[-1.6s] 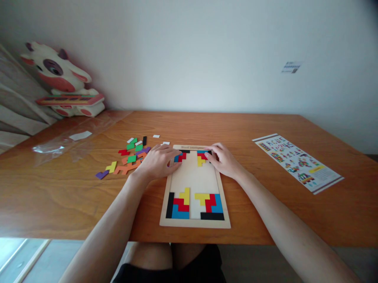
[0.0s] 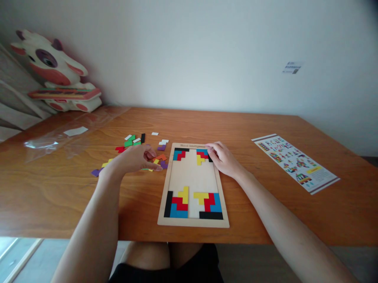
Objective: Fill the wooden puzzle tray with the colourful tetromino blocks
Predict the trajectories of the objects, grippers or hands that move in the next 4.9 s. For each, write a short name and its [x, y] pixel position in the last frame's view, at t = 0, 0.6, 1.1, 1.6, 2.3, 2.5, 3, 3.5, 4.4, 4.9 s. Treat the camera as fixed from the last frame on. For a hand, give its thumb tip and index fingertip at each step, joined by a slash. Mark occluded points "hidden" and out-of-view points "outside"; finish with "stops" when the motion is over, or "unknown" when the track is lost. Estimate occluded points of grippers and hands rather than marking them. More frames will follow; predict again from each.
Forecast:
yellow T-shaped block: [155, 164] [153, 167] [165, 152] [176, 144] [177, 145] [177, 146] [183, 159] stops
left hand: [161, 167]/[154, 159] [159, 164]/[156, 162] [168, 148]/[165, 147] [176, 144]/[175, 145] [179, 146]/[176, 143] [178, 145]/[176, 144] [178, 154]/[179, 154] [180, 159]/[183, 158] [182, 162]/[186, 160] [181, 161]/[183, 161]
right hand: [208, 150]/[203, 147] [207, 150]/[204, 148] [214, 143]/[211, 142] [216, 134]/[215, 140] [210, 137]/[210, 137] [191, 154]/[188, 143] [188, 162]/[184, 159] stops

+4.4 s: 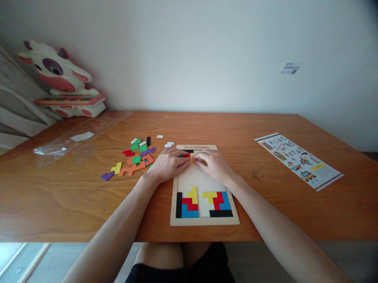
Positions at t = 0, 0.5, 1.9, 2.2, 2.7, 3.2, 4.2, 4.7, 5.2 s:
left hand: [189, 163]/[193, 161] [189, 162]/[190, 162] [178, 151]/[180, 145] [162, 147]/[162, 139] [170, 152]/[167, 147] [169, 150]/[169, 148] [184, 159]/[187, 158] [177, 155]/[184, 151] [171, 151]/[167, 147]
right hand: [195, 161]/[192, 161] [194, 161]/[193, 161] [194, 159]/[193, 156] [203, 151]/[200, 148] [206, 147]/[205, 144] [211, 143]/[211, 142] [194, 161]/[191, 156] [193, 160]/[191, 156] [210, 143]/[209, 142]

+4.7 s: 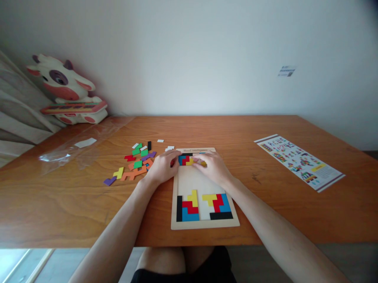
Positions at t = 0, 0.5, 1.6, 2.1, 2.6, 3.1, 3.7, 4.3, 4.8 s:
purple L-shaped block: [168, 154] [168, 154] [167, 155] [165, 152] [182, 165] [184, 173] [186, 191] [186, 190] [185, 195]
left hand: [177, 159]/[184, 155] [172, 155]/[168, 151] [170, 156]/[171, 154] [163, 152]/[166, 151] [184, 160]/[183, 160] [187, 162]/[184, 165] [185, 160]/[182, 167] [187, 185]/[184, 186] [186, 195]/[186, 193]
right hand: [193, 164]/[191, 160] [210, 146]/[208, 145] [211, 145]/[210, 144] [211, 145]/[211, 144] [197, 156]/[194, 155] [187, 172]/[186, 171] [184, 189]/[186, 189] [193, 198]/[195, 187] [193, 202]/[195, 191]

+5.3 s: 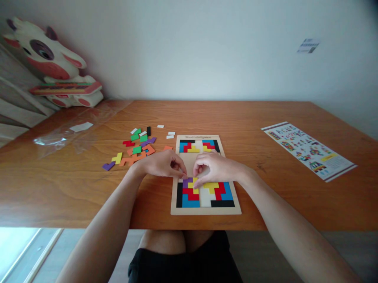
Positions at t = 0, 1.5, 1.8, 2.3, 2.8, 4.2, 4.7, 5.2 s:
purple L-shaped block: [108, 166] [108, 166] [108, 166] [108, 166] [105, 169] [169, 164] [197, 147] [196, 146]
left hand: [185, 179]/[184, 179] [153, 137]/[151, 135] [145, 140]/[138, 138] [151, 141]/[148, 140] [112, 173]/[110, 165] [171, 165]/[172, 161] [196, 148]/[198, 147] [195, 149]/[196, 147]
right hand: [192, 189]/[197, 178] [191, 159]/[192, 170] [191, 159]/[192, 170] [192, 156]/[193, 168] [231, 150]/[224, 153] [214, 154]/[217, 147] [203, 152]/[205, 144] [203, 149]/[205, 143]

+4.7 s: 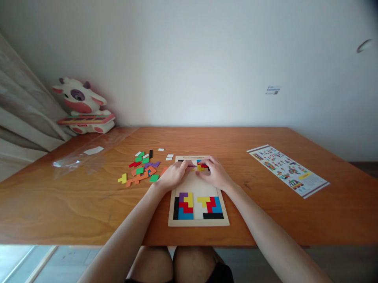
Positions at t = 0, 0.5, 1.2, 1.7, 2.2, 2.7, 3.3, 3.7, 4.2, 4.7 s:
purple L-shaped block: [191, 167] [190, 167] [188, 168] [194, 166] [195, 166] [197, 170] [203, 185] [202, 207] stops
right hand: [197, 172]/[199, 165] [197, 170]/[199, 164] [197, 171]/[200, 164] [201, 167]/[197, 166] [198, 169]/[197, 166] [198, 175]/[194, 165] [202, 189]/[201, 180] [202, 212]/[200, 201] [199, 220]/[197, 211] [200, 219]/[196, 212]

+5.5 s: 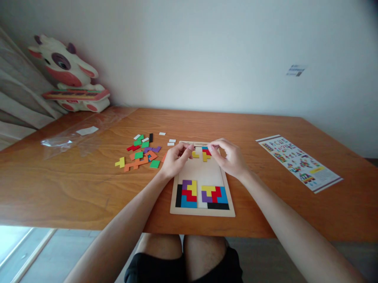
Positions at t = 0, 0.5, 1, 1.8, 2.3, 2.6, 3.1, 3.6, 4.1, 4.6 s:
purple L-shaped block: hidden hidden hidden [172, 163] [172, 163] [172, 163] [174, 160] [174, 159] [173, 158] [170, 151]
left hand: [192, 146]/[192, 152] [196, 156]/[191, 157] [181, 150]/[181, 149] [174, 151]/[167, 146] [164, 148]/[164, 138] [172, 161]/[173, 158] [173, 161]/[170, 158] [176, 162]/[175, 156] [176, 160]/[171, 157] [173, 152]/[174, 150]
right hand: [210, 149]/[208, 150] [222, 140]/[220, 139] [223, 140]/[221, 139] [224, 140]/[222, 140] [222, 141]/[221, 141] [222, 141]/[220, 141] stops

